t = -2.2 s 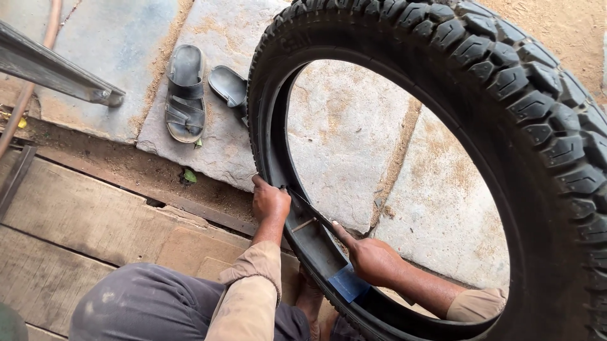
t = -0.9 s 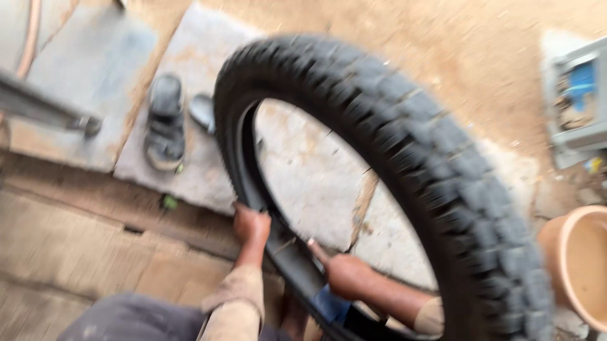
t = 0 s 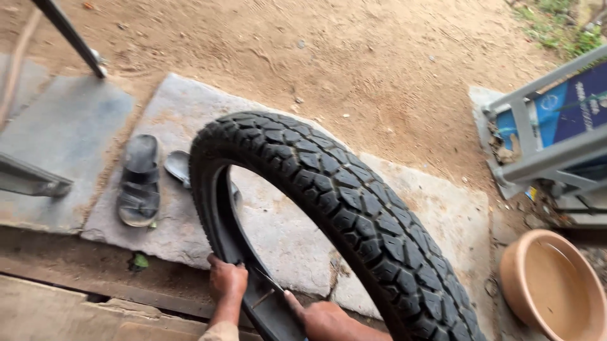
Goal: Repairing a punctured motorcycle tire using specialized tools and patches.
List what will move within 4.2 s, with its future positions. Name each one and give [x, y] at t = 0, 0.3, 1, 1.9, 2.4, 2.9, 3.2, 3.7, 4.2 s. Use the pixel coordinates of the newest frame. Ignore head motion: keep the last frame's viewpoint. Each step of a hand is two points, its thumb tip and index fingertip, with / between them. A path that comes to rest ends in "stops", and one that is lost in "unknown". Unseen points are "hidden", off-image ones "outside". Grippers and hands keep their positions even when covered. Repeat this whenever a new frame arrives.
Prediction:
black motorcycle tire: [346, 199] [343, 198] [348, 202] [385, 177] [394, 177] [379, 178] [386, 175] [387, 172] [390, 178]
right hand: [314, 325]/[289, 288] [313, 327]/[289, 289] [327, 321]/[294, 291] [318, 308]/[300, 276] [314, 316]/[297, 284] [319, 320]/[292, 283] [317, 324]/[291, 285] stops

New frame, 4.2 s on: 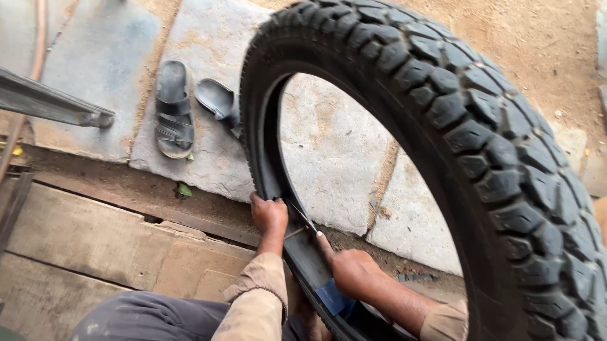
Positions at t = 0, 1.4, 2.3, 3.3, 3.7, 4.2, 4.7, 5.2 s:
black motorcycle tire: [455, 118] [457, 120] [448, 131] [453, 126] [446, 127] [442, 126] [439, 121] [450, 120]
left hand: [278, 201]/[259, 196] [277, 198]/[257, 192] [279, 200]/[257, 193] [277, 201]/[259, 194] [284, 198]/[257, 177] [281, 201]/[279, 196] [279, 198]/[272, 196] [278, 199]/[271, 198]
right hand: [347, 271]/[324, 232] [347, 269]/[324, 230] [346, 271]/[326, 231] [353, 268]/[327, 231] [353, 258]/[326, 223] [351, 258]/[327, 220] stops

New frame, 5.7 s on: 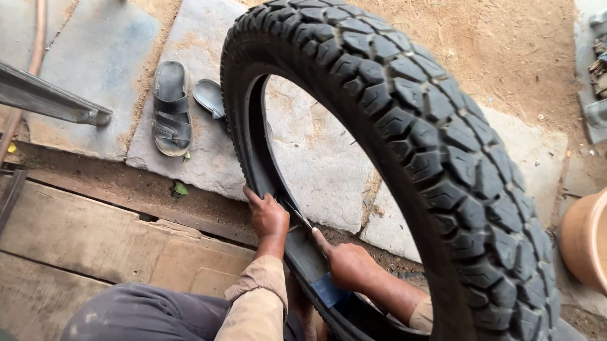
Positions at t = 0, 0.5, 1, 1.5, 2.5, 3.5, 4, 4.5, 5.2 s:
black motorcycle tire: [413, 123] [414, 120] [435, 118] [436, 112] [440, 115] [466, 101] [495, 106] [484, 214] [431, 202]
long flat metal file: [307, 224] [310, 225] [308, 222] [307, 223] [307, 221] [400, 195] outside outside [562, 122]
left hand: [274, 200]/[266, 199] [274, 202]/[267, 200] [274, 202]/[268, 201] [274, 203]/[267, 201] [275, 203]/[268, 200] [278, 200]/[269, 197] [283, 193]/[275, 193] [203, 207]/[196, 202] [267, 184]/[258, 182]
right hand: [341, 264]/[319, 225] [347, 262]/[320, 225] [343, 254]/[320, 219] [344, 255]/[320, 221] [342, 250]/[318, 219] [404, 217]/[402, 183] [592, 207]/[578, 199] [590, 208]/[587, 196] [515, 220]/[521, 206]

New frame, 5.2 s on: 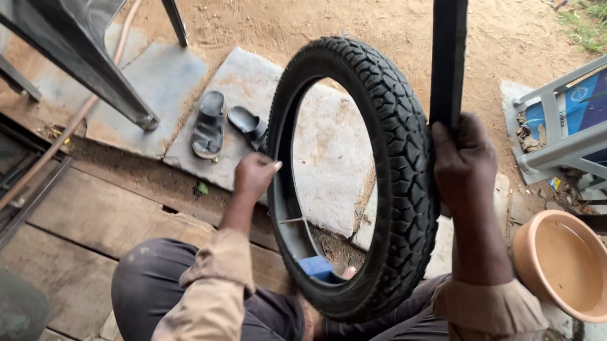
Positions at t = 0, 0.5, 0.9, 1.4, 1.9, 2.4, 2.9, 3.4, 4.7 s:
black motorcycle tire: [398, 156] [359, 114] [333, 104] [319, 137] [301, 179] [298, 173] [360, 111] [389, 105] [359, 147]
long flat metal file: [448, 71] [390, 41] [353, 33] [356, 71] [320, 79] [339, 72] [516, 73] [564, 109] [461, 42]
left hand: [279, 165]/[271, 165] [252, 200]/[241, 202] [254, 197]/[245, 205] [238, 176]/[216, 186] [224, 162]/[211, 167] [223, 169]/[215, 157] [246, 173]/[203, 173] [276, 187]/[233, 182] [316, 199]/[315, 212]
right hand: [437, 124]/[441, 123] [397, 61]/[402, 65] [353, 45]/[353, 41] [375, 122]/[376, 113] [368, 148]/[364, 138] [382, 129]/[375, 125] [511, 97]/[507, 100] [541, 150]/[536, 151] [487, 93]/[479, 89]

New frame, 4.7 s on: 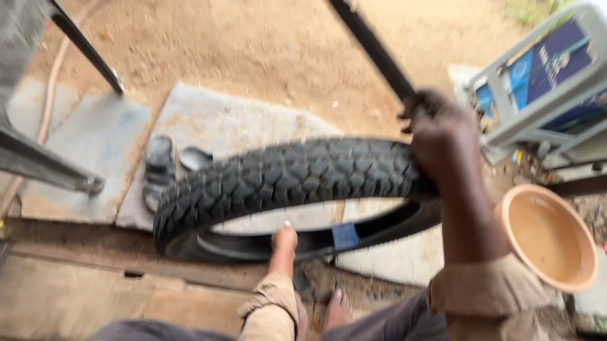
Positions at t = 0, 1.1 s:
long flat metal file: [377, 57] [405, 94]
left hand: [287, 221]/[288, 235] [294, 224]/[301, 237]

